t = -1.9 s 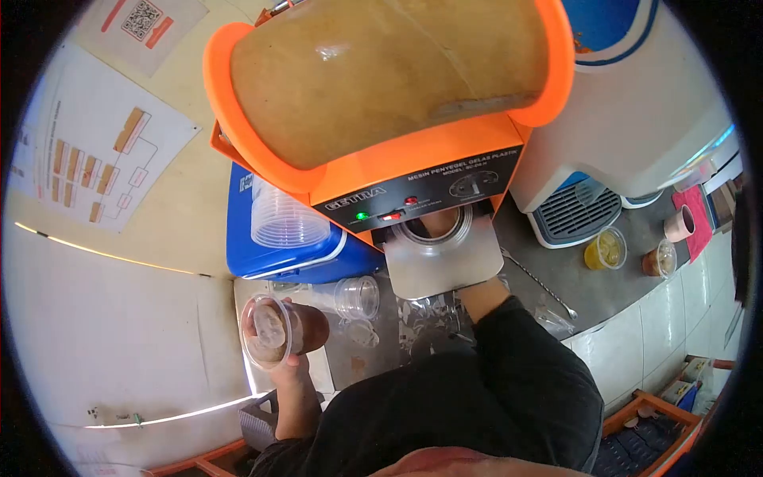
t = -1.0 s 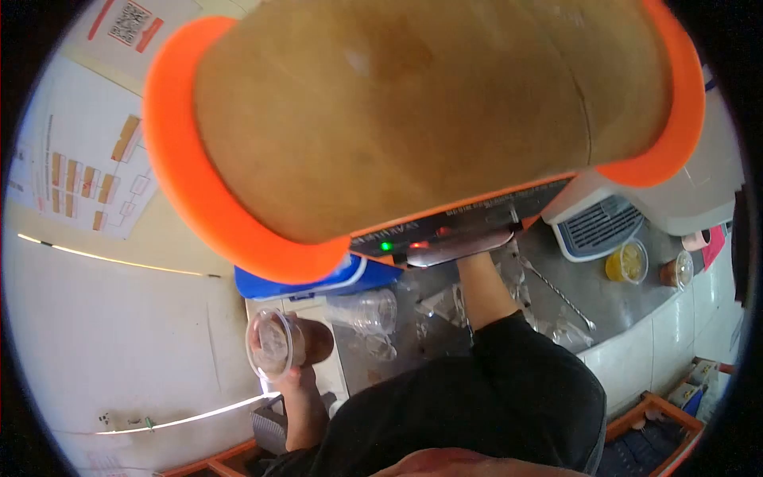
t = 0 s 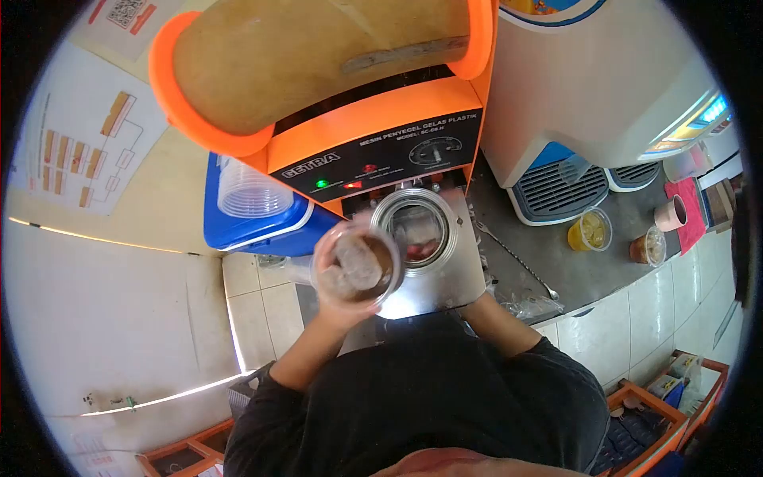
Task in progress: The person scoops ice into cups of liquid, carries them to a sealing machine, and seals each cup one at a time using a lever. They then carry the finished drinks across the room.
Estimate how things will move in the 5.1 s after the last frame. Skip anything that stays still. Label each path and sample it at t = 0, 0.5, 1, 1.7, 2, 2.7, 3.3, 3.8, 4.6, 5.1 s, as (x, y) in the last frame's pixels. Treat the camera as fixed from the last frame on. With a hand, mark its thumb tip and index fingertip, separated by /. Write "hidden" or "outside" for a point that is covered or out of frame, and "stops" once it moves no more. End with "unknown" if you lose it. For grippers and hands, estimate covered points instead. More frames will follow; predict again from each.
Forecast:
clear cup of iced brown drink: (356, 265) (413, 227) (414, 228) (416, 230) (416, 230) (416, 230) (416, 230) (416, 230) hidden hidden
sliding metal sealer tray: (427, 272) (426, 273) (426, 273) (426, 273) (426, 273) (426, 273) (426, 273) (420, 265) (404, 195) (386, 188)
clear plastic film sheet: hidden hidden hidden (403, 217) (417, 214) (415, 257) (443, 316) (431, 309) (431, 239) (437, 218)
left hand: (384, 304)/(336, 230) (425, 262)/(386, 201) (415, 262)/(386, 208) (409, 203)/(412, 185) (401, 212)/(397, 200) (390, 258)/(388, 255) (404, 323)/(411, 322) (409, 329)/(413, 330) (424, 259)/(431, 239) (429, 206)/(444, 179)
right hand: (440, 245)/(428, 245) (432, 220)/(412, 212) (439, 213)/(421, 206) (436, 216)/(423, 212) (447, 219)/(445, 192) (454, 254)/(459, 255) (478, 323)/(474, 332) (444, 299)/(438, 294) (428, 200)/(419, 205) (476, 194)/(467, 183)

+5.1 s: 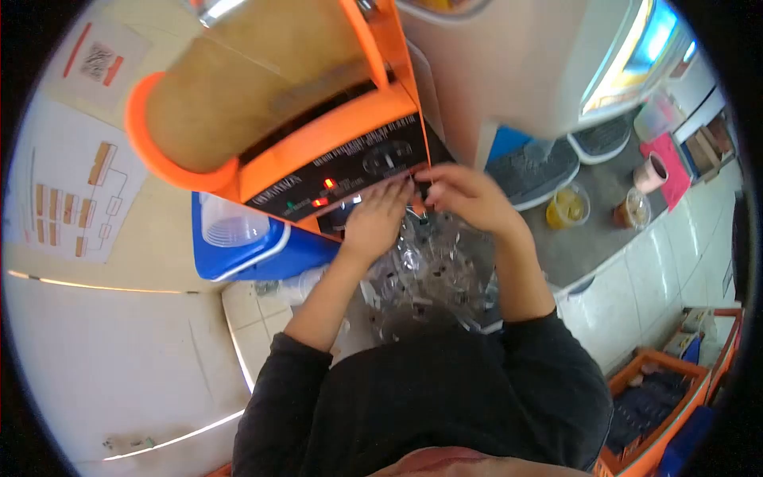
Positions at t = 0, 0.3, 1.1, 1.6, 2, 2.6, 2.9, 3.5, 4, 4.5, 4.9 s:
sliding metal sealer tray: (355, 200) (345, 213) (342, 220) (340, 224) (341, 222) hidden hidden hidden hidden hidden hidden
metal sealer lever with black grip: hidden outside hidden hidden hidden (550, 244) (541, 218) (528, 192) (533, 194) (544, 210) (542, 8)
left hand: (398, 211)/(407, 183) (395, 212)/(408, 184) (398, 215)/(410, 189) (397, 211)/(405, 189) (397, 211)/(404, 188) (390, 209)/(395, 193) (393, 217)/(398, 193) (396, 204)/(398, 183) (391, 216)/(406, 191) (391, 212)/(409, 185) (389, 208)/(408, 182)
right hand: (433, 191)/(425, 182) outside outside unknown

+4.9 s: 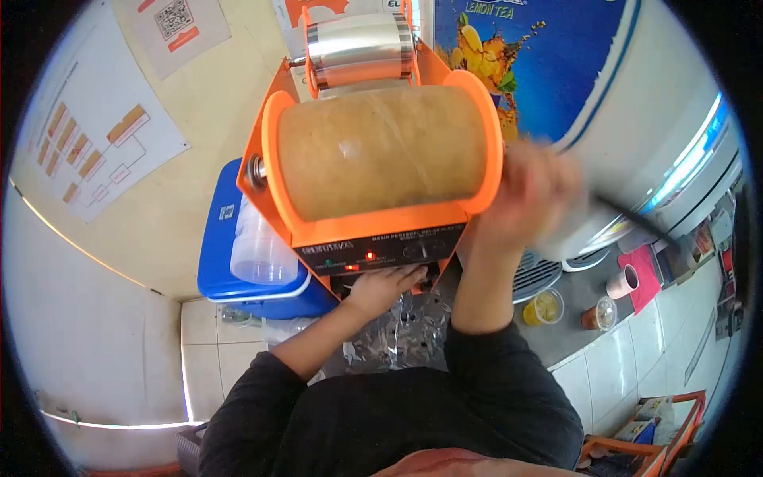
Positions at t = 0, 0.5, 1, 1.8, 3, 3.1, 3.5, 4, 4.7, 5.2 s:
sliding metal sealer tray: hidden hidden hidden (375, 266) (404, 332) stops
metal sealer lever with black grip: (596, 198) (545, 319) (545, 312) hidden hidden hidden hidden hidden hidden hidden
long twisted metal bar spoon: hidden hidden hidden (460, 364) (455, 287) (443, 273) (422, 266) (450, 276) (473, 269) (461, 282)
clear plastic film sheet: hidden hidden hidden (396, 318) (404, 333) (402, 336) (397, 343) (393, 342) (404, 353) (409, 373)
left hand: (401, 285)/(425, 267) (398, 295)/(422, 274) (397, 299)/(419, 272) (399, 290)/(420, 274) (371, 332)/(362, 335) (371, 333)/(362, 336) (372, 336)/(364, 338) (370, 343)/(363, 328) (386, 366)/(392, 349) (391, 388)/(399, 374)
right hand: (528, 155)/(530, 170) (507, 315)/(520, 300) (509, 323)/(515, 304) (478, 307)/(479, 292) (378, 310)/(380, 303) (379, 309)/(380, 305) (361, 312)/(365, 306) (367, 306)/(369, 297) (407, 320)/(409, 313) (455, 300)/(457, 293)

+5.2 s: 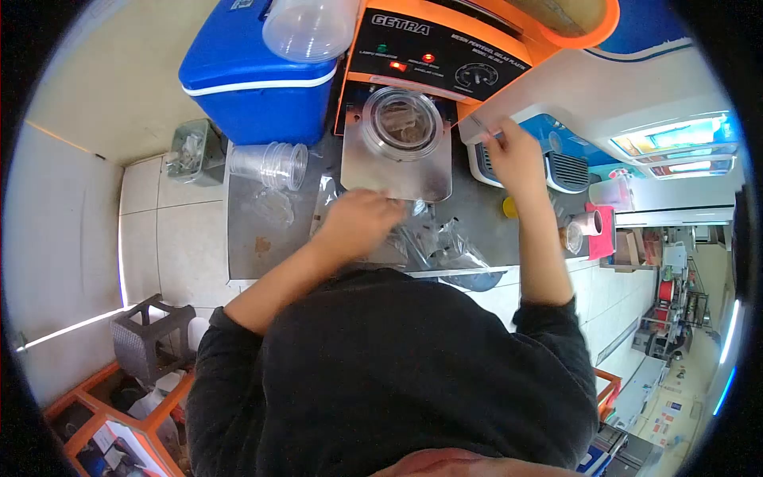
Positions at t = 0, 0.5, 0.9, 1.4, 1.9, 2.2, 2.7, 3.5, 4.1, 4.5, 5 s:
clear cup of iced brown drink: (402, 122) (402, 122) (402, 122) (402, 122) (404, 124) (406, 125) (413, 131) (400, 239) (519, 246) (542, 230) (545, 234)
long twisted metal bar spoon: (486, 129) (494, 209) stops
left hand: (386, 227)/(399, 211) (429, 142)/(435, 110) (465, 163)/(470, 148) (429, 126)/(427, 98) (451, 156)/(456, 128) (395, 139)/(384, 92) (429, 161)/(428, 104) (416, 271)/(420, 209) (478, 256)/(492, 210) (436, 210)/(439, 173) (382, 203)/(381, 169)
right hand: (487, 137)/(489, 133) (424, 178)/(426, 157) unknown

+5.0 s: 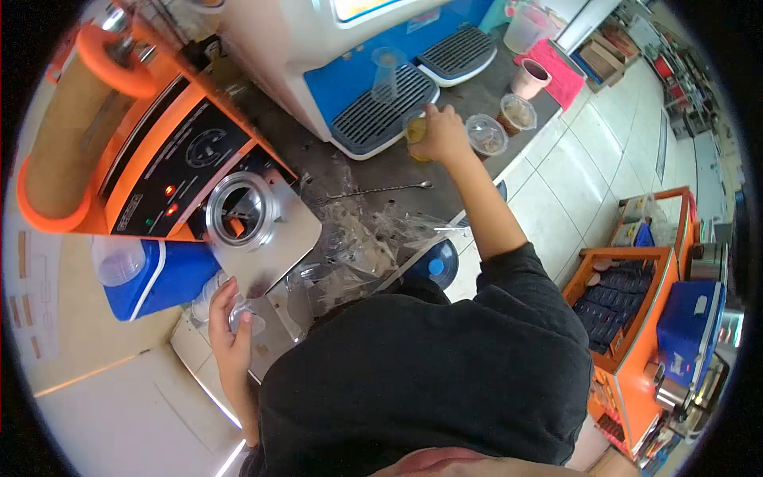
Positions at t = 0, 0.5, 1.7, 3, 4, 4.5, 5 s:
clear cup of iced yellow drink: (420, 135) (212, 214) (230, 215) (230, 215) hidden hidden hidden
sliding metal sealer tray: (267, 236) (267, 236) (267, 236) (267, 236) (236, 192) (255, 180) hidden
clear plastic film sheet: hidden hidden (243, 224) (265, 248) (256, 209) (257, 201) hidden
left hand: (246, 310)/(231, 283) (238, 330)/(223, 306) (222, 244)/(207, 226) (228, 246)/(225, 243) (245, 223)/(238, 203) (255, 195)/(254, 163) (248, 193)/(252, 161)
right hand: (413, 145)/(428, 109) (221, 240)/(197, 171) (256, 192)/(265, 201) (292, 247)/(287, 245) (261, 198)/(251, 184) (265, 202)/(256, 183) unknown

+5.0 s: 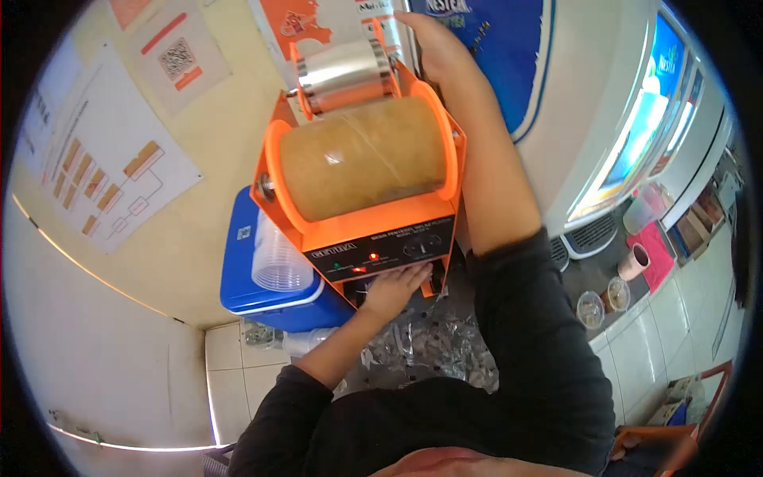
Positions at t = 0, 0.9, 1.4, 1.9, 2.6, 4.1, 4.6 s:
metal sealer lever with black grip: (408, 42) (521, 268) (522, 264) (539, 108) (544, 195) (521, 266) (521, 270)
right hand: (406, 17)/(404, 19) (477, 263)/(488, 249) (479, 264)/(487, 250) (470, 110)/(473, 127) (491, 193)/(491, 191) (469, 259)/(486, 247) (477, 227)/(492, 235)

